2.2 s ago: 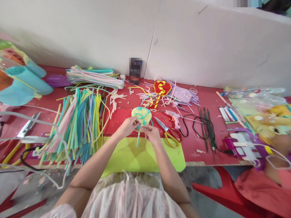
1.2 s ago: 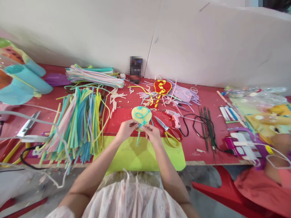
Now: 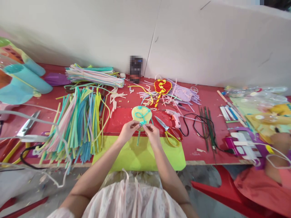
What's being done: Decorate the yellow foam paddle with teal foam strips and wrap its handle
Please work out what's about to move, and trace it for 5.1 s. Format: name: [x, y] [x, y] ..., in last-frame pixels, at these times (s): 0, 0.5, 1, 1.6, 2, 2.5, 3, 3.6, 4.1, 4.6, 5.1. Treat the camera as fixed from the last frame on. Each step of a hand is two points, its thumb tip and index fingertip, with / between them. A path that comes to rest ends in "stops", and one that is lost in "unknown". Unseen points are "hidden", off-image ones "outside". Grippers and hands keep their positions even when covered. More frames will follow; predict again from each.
left hand: [140, 124]/[141, 124] [141, 127]/[141, 128] [142, 127]/[142, 127] [141, 127]/[142, 127] [140, 126]/[141, 126] [140, 126]/[141, 127] [140, 125]/[141, 126] [139, 123]/[140, 125] [141, 123]/[140, 123] [130, 122]/[132, 122] [134, 125]/[133, 123]

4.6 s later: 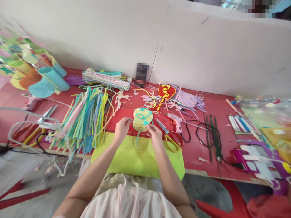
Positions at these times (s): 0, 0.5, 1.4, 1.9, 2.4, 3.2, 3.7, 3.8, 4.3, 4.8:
small teal flower decoration: [145, 123] [140, 128] [140, 128] [140, 126] [140, 127] [140, 127] [140, 127] [140, 127] [138, 125] [138, 126]
left hand: [130, 121]/[132, 121] [133, 124]/[133, 123] [139, 130]/[140, 126] [139, 130]/[140, 122] [139, 129]/[141, 125] [139, 129]/[142, 126] [140, 129]/[142, 125] [140, 129]/[141, 126] [136, 127]/[137, 123] [136, 127]/[137, 123]
right hand: [148, 126]/[147, 126] [142, 129]/[141, 130] [156, 133]/[152, 135] stops

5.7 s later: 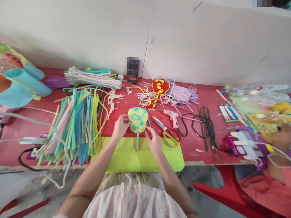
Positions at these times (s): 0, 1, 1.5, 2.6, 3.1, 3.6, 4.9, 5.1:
yellow paddle with teal decoration: [138, 119] [132, 115] [132, 114] [139, 112] [147, 110] [145, 111] [140, 112] [139, 111]
small teal flower decoration: [135, 128] [132, 126] [132, 126] [136, 123] [116, 116] [129, 121] [137, 123] [136, 123]
left hand: [131, 122]/[128, 116] [129, 122]/[128, 119] [129, 121]/[128, 118] [136, 124]/[135, 123] [115, 116]/[114, 118] [128, 121]/[125, 123] [135, 123]/[133, 120] [138, 126]/[135, 123]
right hand: [147, 133]/[147, 128] [138, 135]/[134, 128] [137, 133]/[134, 126] [142, 132]/[139, 130] [147, 130]/[144, 129] [145, 131]/[143, 129] [142, 131]/[139, 129] [141, 132]/[138, 129]

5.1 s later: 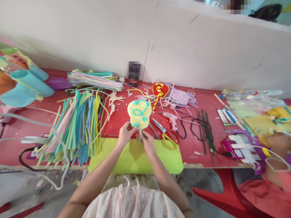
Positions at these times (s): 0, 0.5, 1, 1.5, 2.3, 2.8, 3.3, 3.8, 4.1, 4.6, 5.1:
small teal flower decoration: [136, 125] [136, 125] [136, 124] [135, 124] hidden hidden hidden hidden hidden hidden [127, 123]
left hand: [138, 127]/[135, 125] [138, 128]/[135, 126] [136, 125]/[136, 125] [135, 126]/[133, 128] [120, 123]/[126, 123] [117, 121]/[122, 122] [115, 120]/[131, 117] [119, 118]/[130, 117] [121, 119]/[131, 118] [124, 121]/[129, 117] [130, 124]/[130, 121]
right hand: [141, 133]/[138, 131] [141, 133]/[138, 132] [140, 134]/[137, 132] [139, 135]/[137, 132] [140, 135]/[138, 133] [141, 137]/[143, 137] [138, 141]/[138, 143] [144, 138]/[141, 136] [143, 140]/[141, 137] [144, 136]/[142, 134] [141, 138]/[139, 135]

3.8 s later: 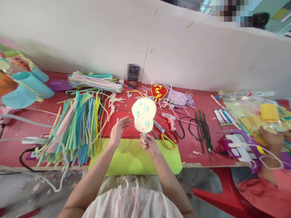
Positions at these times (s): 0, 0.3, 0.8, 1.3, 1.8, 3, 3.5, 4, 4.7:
yellow paddle with teal decoration: [144, 114] [143, 116] [139, 115] [135, 117] [135, 122] stops
small teal flower decoration: hidden hidden hidden [127, 124] [144, 132] [135, 131] stops
left hand: [119, 119]/[129, 117] [121, 119]/[130, 118] [125, 121]/[129, 117] [130, 124]/[129, 121] [131, 127]/[130, 124] [133, 134]/[134, 128] [136, 133]/[134, 130] [131, 134]/[130, 129] [131, 134]/[132, 128]
right hand: [143, 138]/[141, 136] [142, 139]/[141, 137] [143, 136]/[141, 134] [140, 137]/[139, 135] [145, 134]/[145, 131] [145, 135]/[144, 133] [143, 137]/[142, 136] [145, 136]/[144, 136] [137, 134]/[137, 133]

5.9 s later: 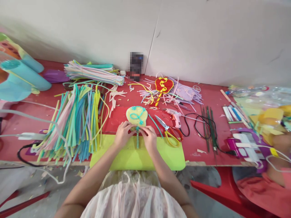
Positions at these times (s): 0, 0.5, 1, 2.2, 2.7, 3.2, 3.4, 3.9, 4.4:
left hand: [135, 130]/[136, 126] [135, 129]/[138, 126] [121, 124]/[122, 122] [134, 130]/[134, 126] [125, 125]/[127, 123] [117, 122]/[118, 118] unknown
right hand: [141, 130]/[140, 127] [141, 130]/[139, 127] [158, 131]/[156, 128] [149, 132]/[148, 130] [146, 132]/[145, 130] [139, 131]/[139, 126] [139, 131]/[139, 126] [134, 128]/[134, 124] [138, 129]/[137, 124]

